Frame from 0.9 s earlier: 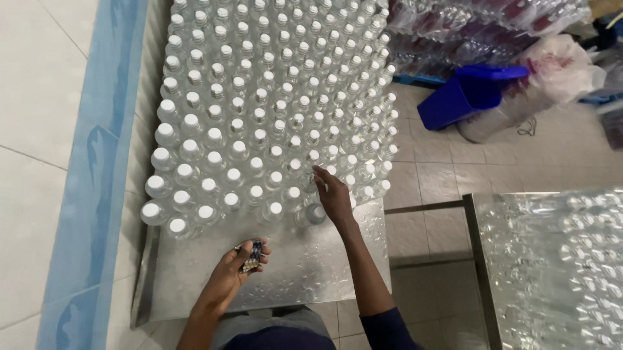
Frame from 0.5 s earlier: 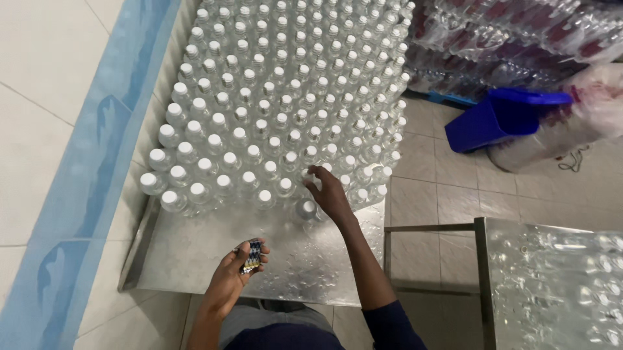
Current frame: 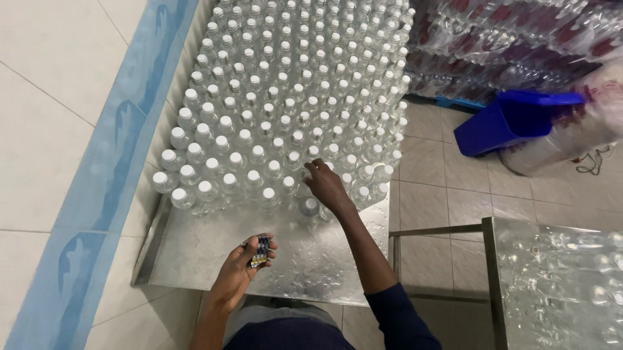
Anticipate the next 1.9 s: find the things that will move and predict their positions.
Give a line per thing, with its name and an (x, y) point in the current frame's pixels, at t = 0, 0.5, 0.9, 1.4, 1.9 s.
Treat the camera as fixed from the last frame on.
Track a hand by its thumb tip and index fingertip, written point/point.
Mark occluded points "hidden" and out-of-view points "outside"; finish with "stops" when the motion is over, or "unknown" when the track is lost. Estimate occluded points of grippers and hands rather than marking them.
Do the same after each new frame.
stack of printed bottle-neck seals: (260, 252) (273, 238) (285, 240) (275, 228) (252, 238)
clear bottle-neck seal: hidden hidden (293, 225) (320, 166) (335, 142)
left hand: (254, 238)/(271, 235) (270, 226)/(288, 226) (291, 226)/(304, 231) (276, 215)/(292, 219) (250, 223)/(266, 224)
right hand: (305, 178)/(304, 165) (292, 207)/(292, 196) (294, 229)/(290, 217) (319, 168)/(321, 162) (335, 142)/(333, 136)

